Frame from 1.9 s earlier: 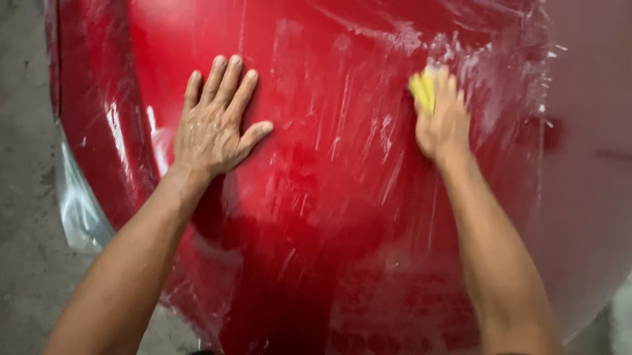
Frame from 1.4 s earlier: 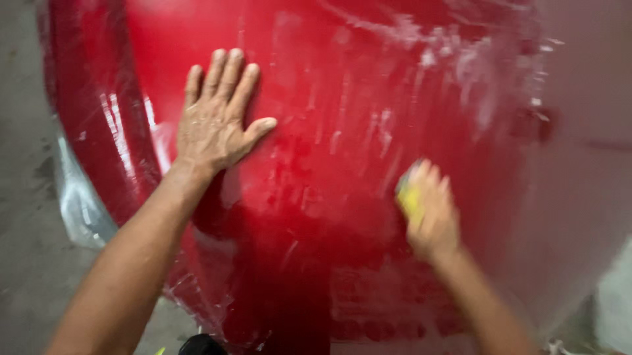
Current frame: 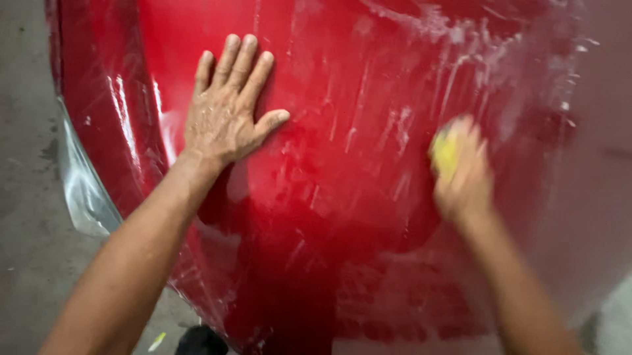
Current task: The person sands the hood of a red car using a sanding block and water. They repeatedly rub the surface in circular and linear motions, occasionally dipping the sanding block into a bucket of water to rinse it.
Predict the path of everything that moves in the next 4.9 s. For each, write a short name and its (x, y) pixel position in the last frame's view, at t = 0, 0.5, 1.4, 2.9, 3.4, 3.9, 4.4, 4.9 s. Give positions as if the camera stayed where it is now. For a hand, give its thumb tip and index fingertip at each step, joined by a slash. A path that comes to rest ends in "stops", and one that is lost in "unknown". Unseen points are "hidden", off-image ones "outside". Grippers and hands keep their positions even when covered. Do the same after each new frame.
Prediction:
gray sanding block with yellow sandpaper: (451, 145) (439, 241) (413, 193) (457, 29) (428, 199) (407, 256) (449, 64) (364, 291)
left hand: (290, 114)/(268, 53) (289, 112)/(266, 52) (289, 116)/(265, 56) (291, 108)/(271, 49) (297, 117)/(274, 52) (296, 113)/(273, 48) (291, 108)/(269, 44) (316, 126)/(299, 57)
right hand: (441, 162)/(466, 128) (432, 238)/(453, 210) (408, 208)/(417, 182) (441, 57)/(472, 29) (423, 210)/(434, 183) (402, 250)/(418, 220) (429, 78)/(466, 39) (355, 296)/(372, 277)

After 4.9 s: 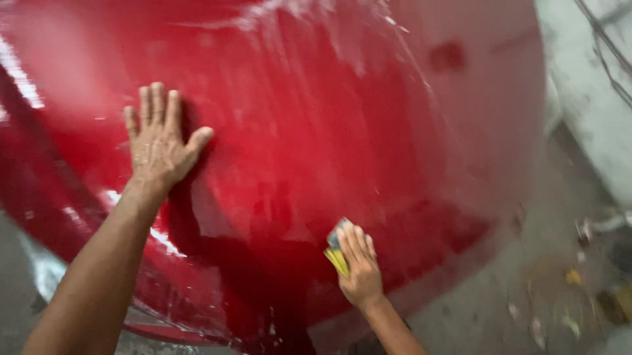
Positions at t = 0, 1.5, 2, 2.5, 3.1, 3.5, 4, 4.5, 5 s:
gray sanding block with yellow sandpaper: (342, 245) outside outside outside (394, 250) (366, 295) (346, 196) (336, 182) (345, 232)
right hand: (338, 254)/(341, 229) outside (355, 349)/(354, 351) (377, 347)/(368, 348) (407, 258)/(392, 241) (354, 307)/(359, 278) (334, 229)/(346, 191) (319, 194)/(325, 164) (334, 245)/(334, 212)

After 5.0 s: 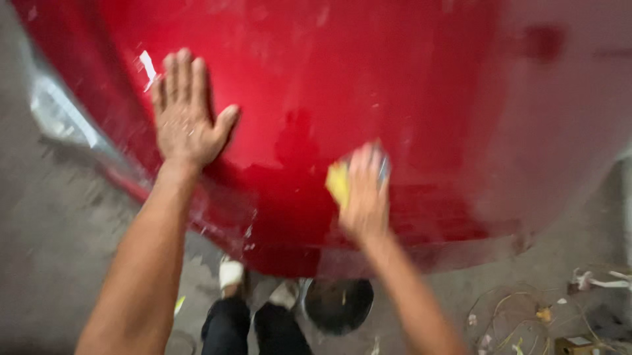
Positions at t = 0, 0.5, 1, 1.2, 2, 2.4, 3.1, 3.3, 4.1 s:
gray sanding block with yellow sandpaper: (357, 174) (366, 225) (363, 220) (360, 173) (357, 54) (377, 173) (346, 104) (338, 103) (321, 191)
left hand: (241, 102)/(197, 51) (244, 104)/(203, 55) (245, 99)/(201, 47) (242, 100)/(200, 48) (244, 103)/(204, 52) (243, 104)/(203, 56) (247, 105)/(207, 57) (247, 104)/(208, 57) (252, 105)/(214, 58)
right hand: (340, 183)/(354, 148) (340, 222)/(367, 189) (349, 218)/(362, 186) (353, 183)/(356, 152) (342, 86)/(355, 44) (358, 175)/(377, 143) (337, 120)/(339, 86) (323, 125)/(337, 87) (315, 199)/(313, 158)

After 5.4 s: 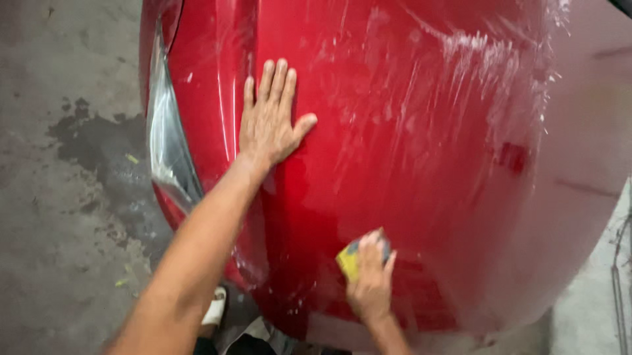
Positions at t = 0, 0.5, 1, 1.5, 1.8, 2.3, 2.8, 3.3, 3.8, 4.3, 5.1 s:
gray sanding block with yellow sandpaper: (362, 254) (395, 148) (418, 81) (412, 204) (430, 108) (448, 148) (411, 302) (471, 137) (476, 94) (461, 196) (475, 173)
left hand: (317, 117)/(291, 68) (310, 118)/(287, 71) (307, 119)/(283, 73) (301, 123)/(278, 78) (296, 117)/(274, 72) (296, 119)/(272, 72) (294, 118)/(272, 72) (290, 117)/(265, 71) (287, 122)/(263, 76) (285, 121)/(261, 76) (279, 125)/(256, 78)
right hand: (353, 254)/(371, 223) (372, 162)/(403, 129) (396, 93)/(419, 62) (397, 209)/(413, 181) (407, 126)/(436, 94) (427, 152)/(448, 126) (391, 293)/(421, 274) (448, 147)/(478, 122) (462, 104)/(483, 77) (456, 202)/(467, 172) (457, 176)/(475, 155)

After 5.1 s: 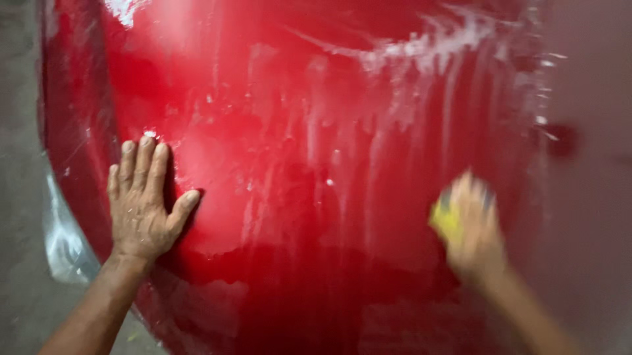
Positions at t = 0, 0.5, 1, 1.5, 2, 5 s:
gray sanding block with yellow sandpaper: (459, 205) (427, 181) (411, 111) (440, 33) outside outside
left hand: (196, 192)/(160, 146) (201, 187)/(164, 141) (205, 188)/(167, 141) (206, 188)/(167, 141) (199, 180)/(159, 133) unknown
right hand: (438, 210)/(455, 182) (422, 189)/(422, 153) (404, 135)/(409, 94) (412, 35)/outside outside outside

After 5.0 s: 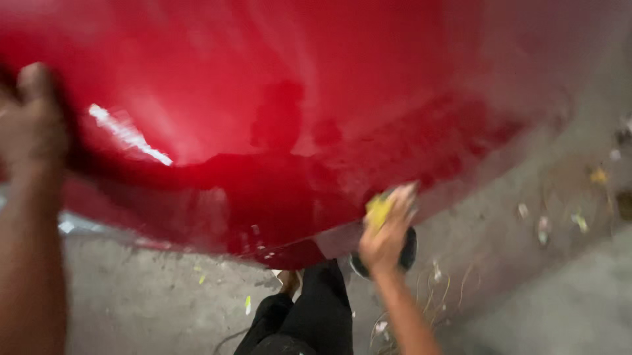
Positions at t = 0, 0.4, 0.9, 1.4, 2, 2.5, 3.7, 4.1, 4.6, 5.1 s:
gray sanding block with yellow sandpaper: (391, 206) (360, 168) (330, 126) (311, 75) (299, 27) outside outside outside (283, 46) (343, 163)
right hand: (384, 202)/(413, 179) (345, 184)/(358, 151) (313, 150)/(327, 114) (307, 113)/(310, 69) (291, 59)/(290, 4) outside outside outside (276, 75)/(273, 15) (326, 180)/(331, 145)

